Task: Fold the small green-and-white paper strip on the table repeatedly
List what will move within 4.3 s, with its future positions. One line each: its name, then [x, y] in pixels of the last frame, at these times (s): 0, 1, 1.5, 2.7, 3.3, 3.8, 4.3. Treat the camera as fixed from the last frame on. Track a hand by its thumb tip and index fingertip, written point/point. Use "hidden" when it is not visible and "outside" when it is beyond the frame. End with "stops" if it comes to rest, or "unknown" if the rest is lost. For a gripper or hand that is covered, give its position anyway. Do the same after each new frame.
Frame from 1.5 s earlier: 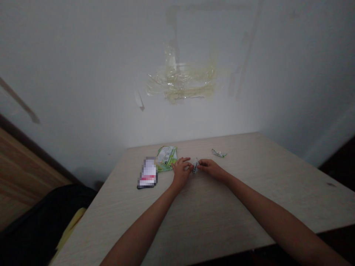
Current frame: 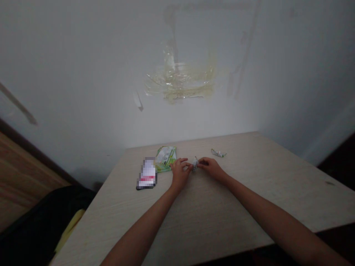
narrow folded green-and-white paper bundle: [218, 154] [211, 154] [203, 162] [197, 163] [195, 165] [195, 167] [194, 168]
right hand: [197, 165]/[197, 165] [211, 159]/[210, 155] [204, 162]/[201, 157] [197, 172]/[196, 155] [196, 175]/[194, 157] [194, 176]/[193, 158] [193, 177]/[193, 159]

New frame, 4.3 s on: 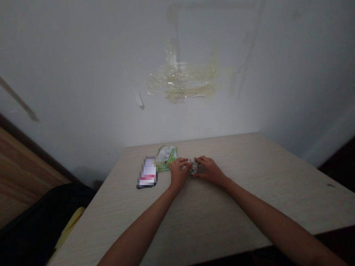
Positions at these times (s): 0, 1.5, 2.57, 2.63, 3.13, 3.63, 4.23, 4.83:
right hand: [193, 177]/[193, 159] [192, 179]/[192, 163] [192, 179]/[192, 163] [191, 179]/[192, 162] [192, 177]/[192, 160] [193, 176]/[192, 159] [195, 171]/[196, 154] [199, 168]/[196, 159]

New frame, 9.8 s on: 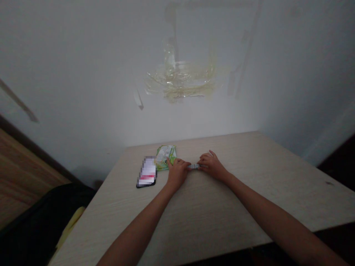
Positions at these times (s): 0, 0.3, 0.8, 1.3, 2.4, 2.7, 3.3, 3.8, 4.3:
folded green-and-white paper strip: [194, 166] [194, 167] [194, 166] [197, 161] [211, 152] [211, 152] [212, 152] [213, 152] [215, 153]
narrow folded green-and-white paper bundle: [194, 166] [194, 167] [194, 166] [197, 161] [211, 152] [211, 152] [212, 152] [213, 152] [215, 153]
right hand: [199, 167]/[197, 166] [200, 168]/[197, 164] [199, 167]/[196, 163] [200, 163]/[199, 163] [212, 155]/[211, 154] [213, 155]/[211, 155] [214, 154]/[213, 154] [215, 154]/[213, 152] [198, 167]/[194, 164]

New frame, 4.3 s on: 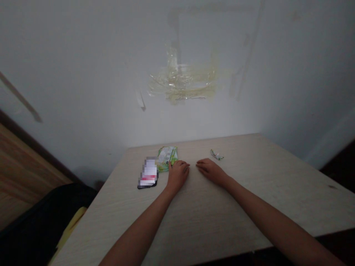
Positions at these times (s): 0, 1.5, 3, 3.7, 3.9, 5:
flat green-and-white paper sheet: [167, 157] [172, 156] [180, 157] [192, 163] stops
left hand: [188, 168]/[190, 166] [181, 165]/[178, 162] [186, 165]/[187, 167] [197, 172]/[198, 172] [193, 171]/[195, 170] [195, 176]/[196, 171]
right hand: [199, 169]/[195, 166] [200, 169]/[195, 166] [200, 169]/[196, 167] [201, 167]/[197, 167] [203, 166]/[199, 165] [201, 176]/[197, 167]

